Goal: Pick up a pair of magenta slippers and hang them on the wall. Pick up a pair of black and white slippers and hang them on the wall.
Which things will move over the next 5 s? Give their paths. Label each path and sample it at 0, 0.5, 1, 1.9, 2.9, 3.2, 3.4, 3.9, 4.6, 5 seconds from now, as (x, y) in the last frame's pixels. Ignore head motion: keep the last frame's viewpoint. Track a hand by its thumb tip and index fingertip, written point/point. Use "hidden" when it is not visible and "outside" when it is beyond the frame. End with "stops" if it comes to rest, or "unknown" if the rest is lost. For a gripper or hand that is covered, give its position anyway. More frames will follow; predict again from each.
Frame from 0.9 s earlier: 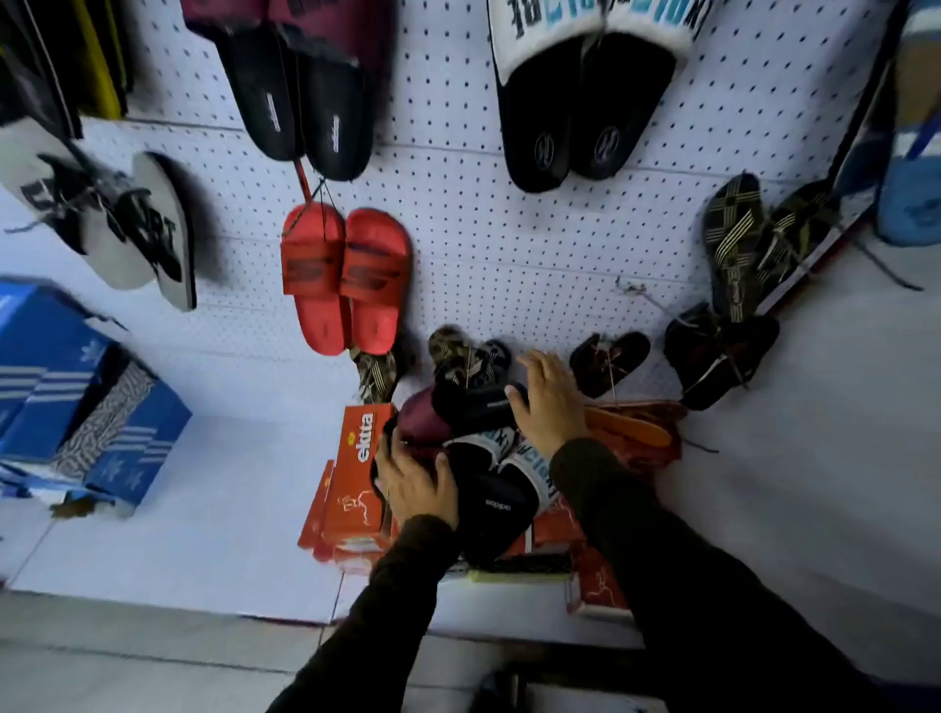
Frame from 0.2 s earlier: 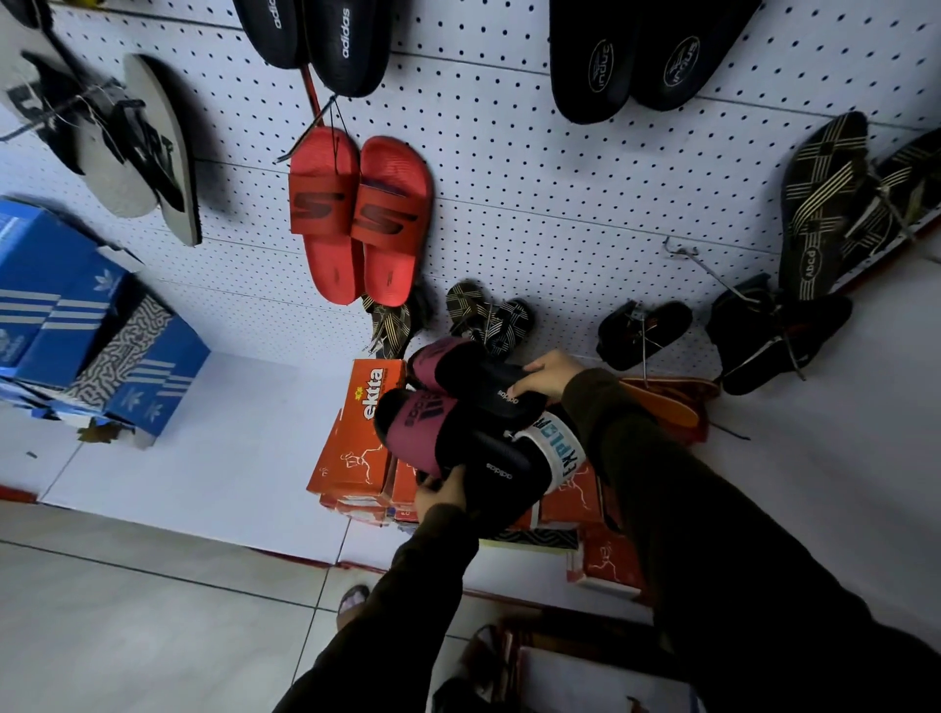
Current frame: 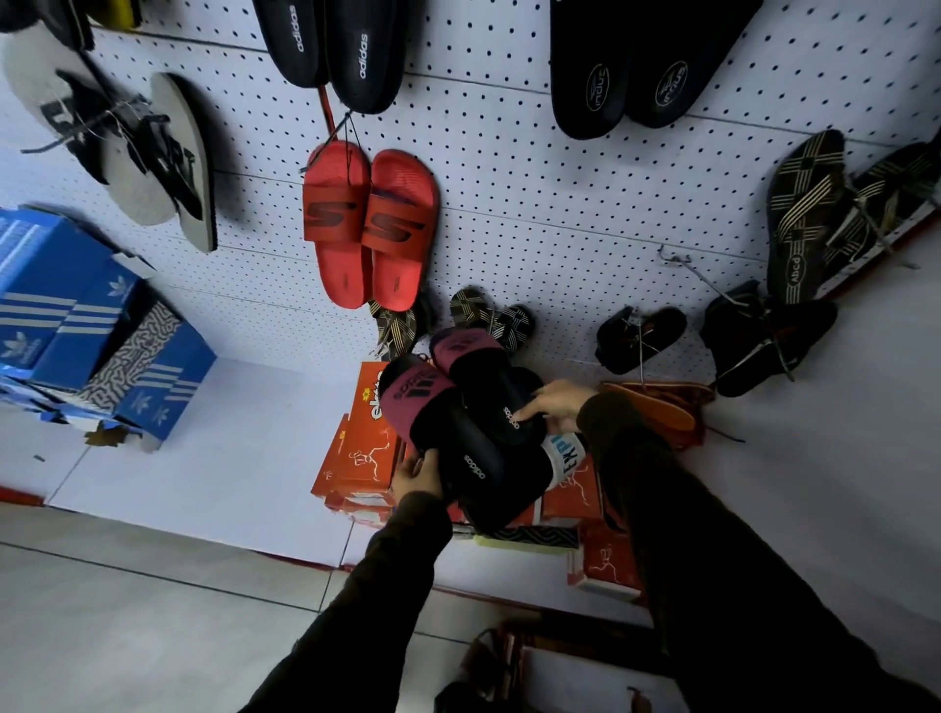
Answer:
pair of magenta and black slippers: (463, 412) (416, 309) outside outside outside stops
pair of black and white Explore slippers: (529, 478) (529, 478) (529, 478) (529, 478) (502, 444) (508, 447) (513, 453) (553, 370) outside outside
left hand: (440, 452)/(433, 450) (354, 356)/(345, 337) (150, 100)/(133, 61) (160, 23)/outside (451, 424)/(441, 417) (456, 448)/(444, 441) (459, 461)/(451, 459) (480, 413)/(471, 396) (589, 68)/(560, 44) (581, 45)/(556, 43)
right hand: (509, 427)/(516, 416) (466, 384)/(492, 348) (360, 156)/(407, 98) (321, 118)/(359, 80) (497, 490)/(526, 494) (506, 509)/(518, 497) (525, 512)/(533, 497) (573, 448)/(597, 412) (818, 145)/(878, 82) (777, 108)/(809, 50)

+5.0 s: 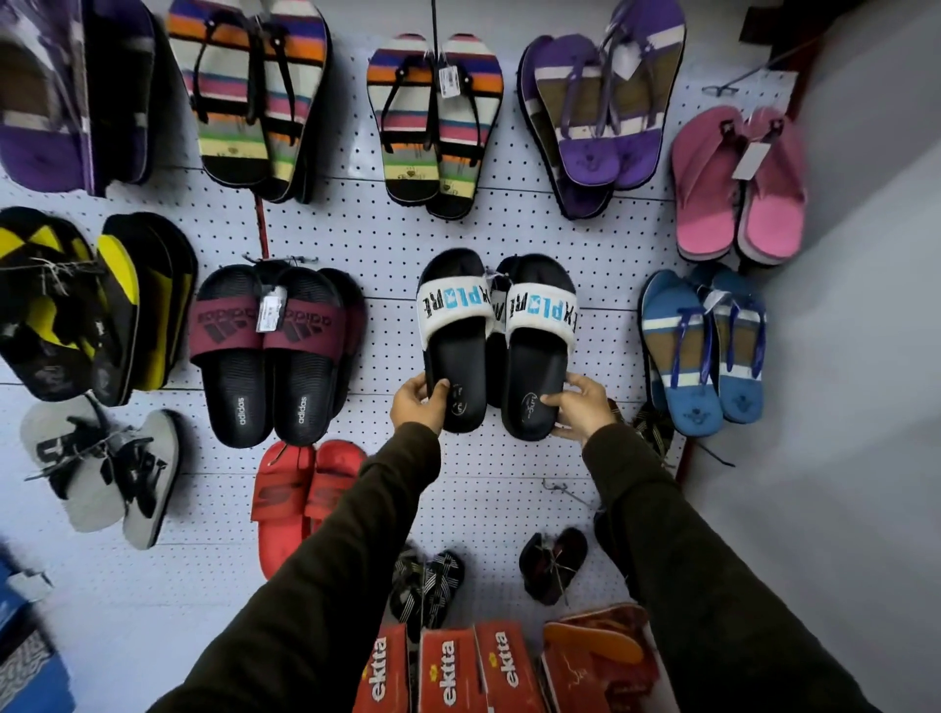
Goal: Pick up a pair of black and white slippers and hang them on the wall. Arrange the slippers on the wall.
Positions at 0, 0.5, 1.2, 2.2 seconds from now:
pair of black and white Explore slippers: (497, 343) (493, 336) (479, 337) (461, 335)
left hand: (445, 384)/(434, 382) (460, 356)/(450, 322) (442, 358)/(436, 318) (254, 372)/(242, 331)
right hand: (545, 401)/(552, 376) (521, 359)/(534, 321) (485, 344)/(505, 308) (290, 374)/(303, 331)

